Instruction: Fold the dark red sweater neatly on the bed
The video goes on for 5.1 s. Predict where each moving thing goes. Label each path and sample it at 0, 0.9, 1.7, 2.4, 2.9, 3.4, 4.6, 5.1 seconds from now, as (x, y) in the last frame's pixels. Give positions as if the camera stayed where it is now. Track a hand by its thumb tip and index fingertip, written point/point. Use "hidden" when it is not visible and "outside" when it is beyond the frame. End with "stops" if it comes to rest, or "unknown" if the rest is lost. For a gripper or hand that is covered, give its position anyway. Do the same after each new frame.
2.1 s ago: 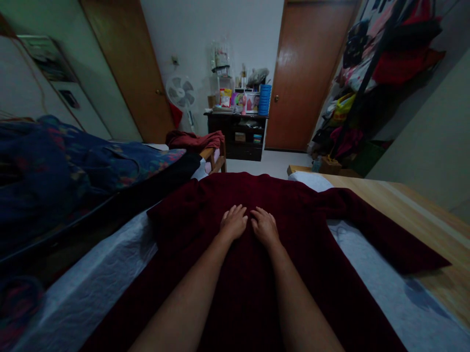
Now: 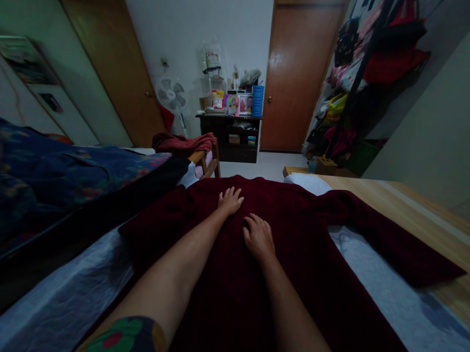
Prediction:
left hand: (243, 198)/(240, 190) (221, 219)/(215, 208) (207, 242)/(204, 225) (238, 254)/(236, 233) (256, 256)/(246, 234) unknown
right hand: (246, 229)/(245, 218) (246, 228)/(245, 218) (246, 228)/(246, 218) (253, 227)/(250, 217) (258, 228)/(259, 217) (267, 242)/(266, 229) (270, 277)/(261, 262) (260, 243)/(259, 238)

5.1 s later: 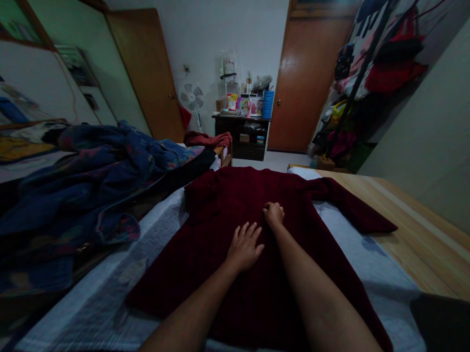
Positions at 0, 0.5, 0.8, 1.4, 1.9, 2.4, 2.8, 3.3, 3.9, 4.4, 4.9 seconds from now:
right hand: (265, 209)/(265, 207) (273, 206)/(270, 206) (277, 208)/(276, 210) (287, 234)/(287, 240) (293, 261)/(286, 250) (280, 270)/(274, 255) (280, 270)/(274, 255) (269, 284)/(271, 261) (268, 287)/(271, 263) (280, 289)/(280, 267) (327, 264)/(326, 252)

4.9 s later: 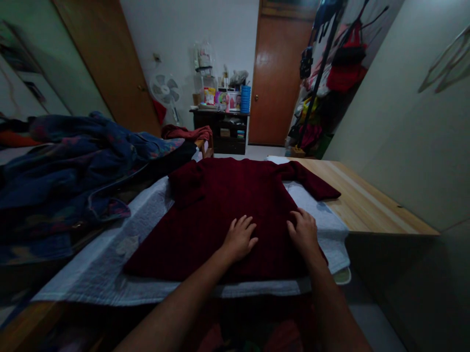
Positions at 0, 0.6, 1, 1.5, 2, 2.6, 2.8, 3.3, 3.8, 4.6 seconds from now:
dark red sweater: (232, 206) (233, 207) (232, 208) (232, 207) (232, 208) (232, 209) (231, 209) (231, 209) (230, 210) (224, 213)
left hand: (256, 240)/(257, 227) (258, 243)/(259, 228) (258, 237)/(263, 223) (260, 235)/(273, 227) (274, 228)/(279, 223) (261, 189)/(260, 189) (274, 200)/(271, 195) (273, 196)/(273, 185) (243, 172)/(240, 162) (194, 190)/(193, 185)
right hand: (289, 220)/(289, 213) (296, 220)/(300, 217) (281, 229)/(277, 216) (312, 202)/(309, 197) unknown

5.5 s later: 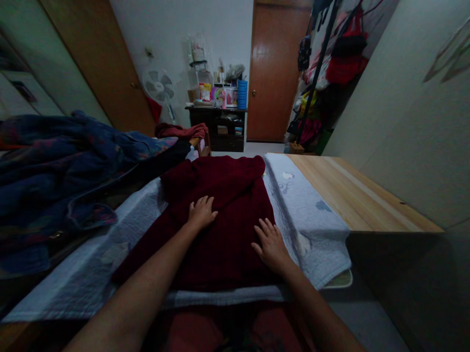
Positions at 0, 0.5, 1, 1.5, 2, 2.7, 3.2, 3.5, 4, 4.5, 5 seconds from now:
left hand: (217, 212)/(215, 199) (198, 182)/(201, 179) (218, 189)/(222, 179) (240, 190)/(245, 183) (245, 183)/(246, 181) (242, 180)/(248, 182) (263, 207)/(267, 202) (265, 216)/(268, 204) (254, 248)/(257, 228) (254, 266)/(256, 235) (252, 260)/(256, 255)
right hand: (254, 242)/(255, 226) (250, 243)/(251, 225) (243, 243)/(243, 224) (251, 237)/(246, 233) (261, 239)/(250, 221) (250, 241)/(243, 223) (239, 247)/(239, 229) (247, 254)/(240, 241) (264, 257)/(259, 240) (268, 269)/(266, 249) (255, 227)/(252, 215)

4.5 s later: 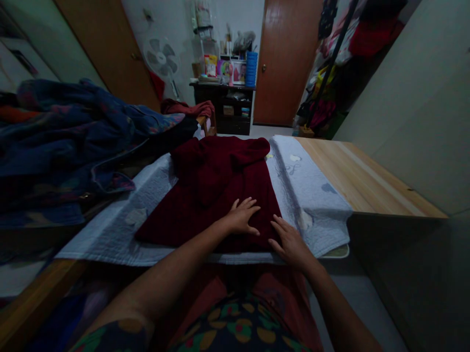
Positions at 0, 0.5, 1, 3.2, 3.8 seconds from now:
dark red sweater: (222, 188) (222, 188) (223, 191) (227, 176) (223, 177)
left hand: (259, 235)/(261, 210) (257, 230)/(261, 227) (253, 231)/(258, 226) (242, 156)/(237, 158) (247, 158)/(245, 157)
right hand: (271, 239)/(270, 223) (260, 203)/(258, 193) (251, 174)/(250, 171) unknown

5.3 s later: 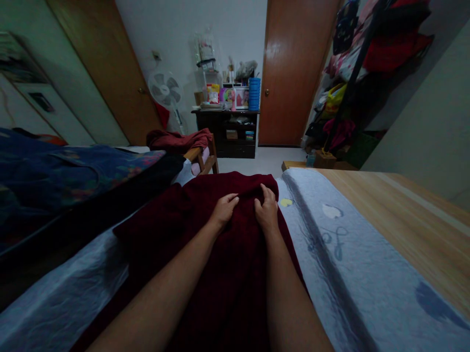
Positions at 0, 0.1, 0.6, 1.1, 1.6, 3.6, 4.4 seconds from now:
left hand: (241, 198)/(242, 195) (241, 197)/(243, 196) (246, 200)/(248, 195) (247, 202)/(251, 196) (246, 201)/(250, 196) (242, 208)/(243, 201) (244, 209)/(245, 203)
right hand: (257, 200)/(260, 185) (257, 198)/(259, 185) (251, 196)/(252, 184) (251, 196)/(251, 195) (254, 193)/(252, 196) unknown

